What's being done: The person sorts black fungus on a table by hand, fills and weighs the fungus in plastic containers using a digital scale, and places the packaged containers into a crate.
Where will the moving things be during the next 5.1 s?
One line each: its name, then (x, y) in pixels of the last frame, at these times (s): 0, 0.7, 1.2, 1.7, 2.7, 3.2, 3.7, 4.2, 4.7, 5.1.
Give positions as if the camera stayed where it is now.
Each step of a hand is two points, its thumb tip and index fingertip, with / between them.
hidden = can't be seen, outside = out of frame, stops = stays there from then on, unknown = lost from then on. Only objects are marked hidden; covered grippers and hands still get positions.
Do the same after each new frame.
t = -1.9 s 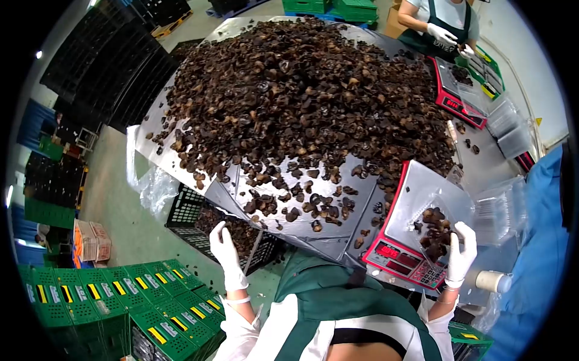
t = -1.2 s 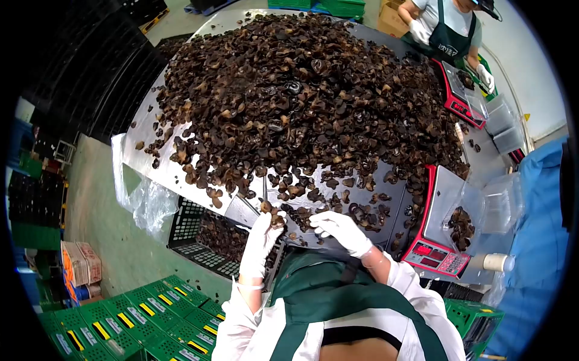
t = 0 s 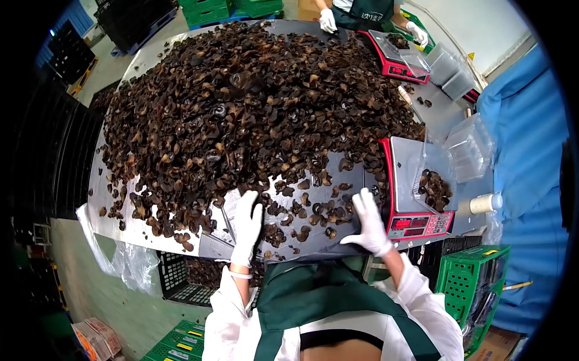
left hand: (259, 207)/(254, 194) (198, 265)/(200, 267) (254, 214)/(254, 207) (192, 155)/(176, 144) (320, 189)/(319, 168) (304, 247)/(305, 229) (285, 238)/(281, 233) (286, 234)/(284, 225) (326, 214)/(327, 209) (277, 226)/(280, 223)
right hand: (345, 237)/(360, 193) (238, 305)/(211, 285) (309, 198)/(317, 178) (225, 159)/(199, 113) (331, 186)/(330, 147) (348, 229)/(346, 212) (334, 209)/(331, 196) (358, 211)/(354, 201) (356, 200)/(350, 194) (374, 196)/(361, 194)

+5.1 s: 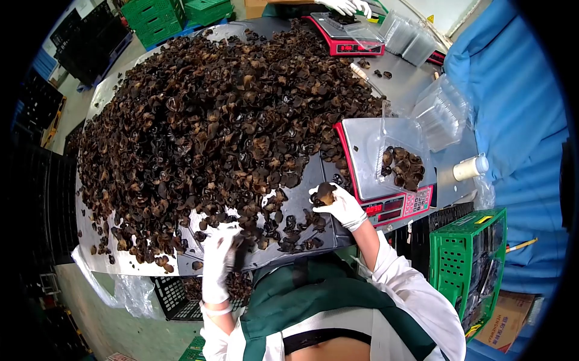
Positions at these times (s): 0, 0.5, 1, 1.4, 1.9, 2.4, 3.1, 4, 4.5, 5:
left hand: (232, 238)/(237, 234) (275, 255)/(271, 243) (277, 258)/(276, 251) (259, 253)/(250, 241) (247, 254)/(241, 236) (237, 255)/(229, 241) (239, 250)/(231, 234) (209, 250)/(206, 242) (267, 246)/(263, 238) (262, 235)/(255, 224)
right hand: (333, 188)/(319, 187) (316, 218)/(315, 208) (272, 235)/(262, 221) (267, 253)/(260, 240) (290, 224)/(285, 212) (270, 241)/(264, 223) (271, 235)/(265, 229) (391, 169)/(401, 149) (286, 224)/(279, 207) (268, 217)/(263, 212)

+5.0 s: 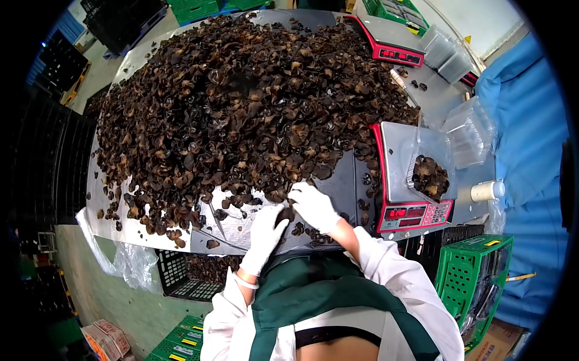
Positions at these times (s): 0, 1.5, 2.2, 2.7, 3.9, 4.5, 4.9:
left hand: (287, 222)/(282, 210) (292, 206)/(299, 203) (267, 206)/(272, 204) (259, 225)/(261, 217) (405, 186)/(405, 176) (440, 166)/(436, 156) (435, 173)/(438, 161)
right hand: (297, 205)/(293, 199) (308, 204)/(306, 209) (335, 156)/(330, 150) (325, 144)/(333, 142) (453, 174)/(453, 167) (469, 182)/(467, 179) (455, 190)/(455, 185)

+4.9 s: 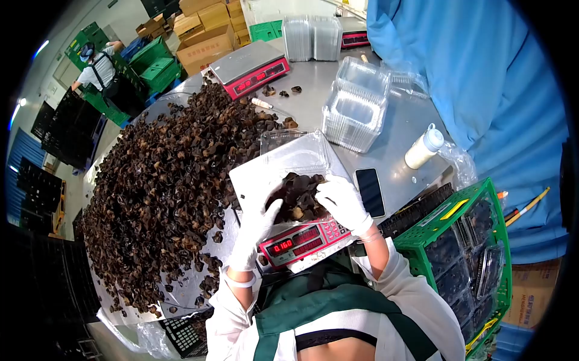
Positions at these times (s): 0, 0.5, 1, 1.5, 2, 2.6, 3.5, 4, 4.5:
clear plastic clamshell container with black fungus: (298, 190) (298, 190) (298, 190) (292, 192) (297, 199) (511, 268) (489, 297) (483, 264) hidden
left hand: (274, 201)/(275, 185) (228, 225)/(220, 212) (272, 214)/(265, 198) (257, 220)/(259, 207) (261, 227)/(260, 220) (349, 251)/(355, 242) outside/(480, 360) outside/(479, 348) (240, 258)/(247, 248)
right hand: (323, 198)/(321, 192) (341, 194)/(339, 189) (307, 218)/(305, 201) (329, 169)/(329, 156) (327, 216)/(324, 220) (530, 288)/(528, 288) (499, 287)/(502, 285) (485, 267)/(501, 257) (364, 128)/(368, 122)

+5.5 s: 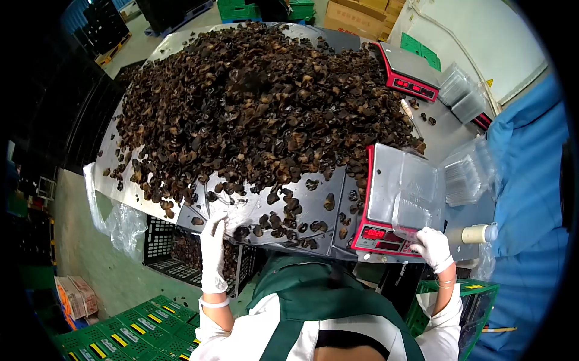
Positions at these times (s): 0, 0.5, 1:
empty clear plastic clamshell container: (418, 202) (406, 200) (406, 200)
left hand: (223, 222)/(226, 215) (274, 225)/(273, 214) (200, 232)/(193, 224)
right hand: (411, 246)/(418, 240) (295, 210)/(290, 198) (328, 204)/(319, 203)

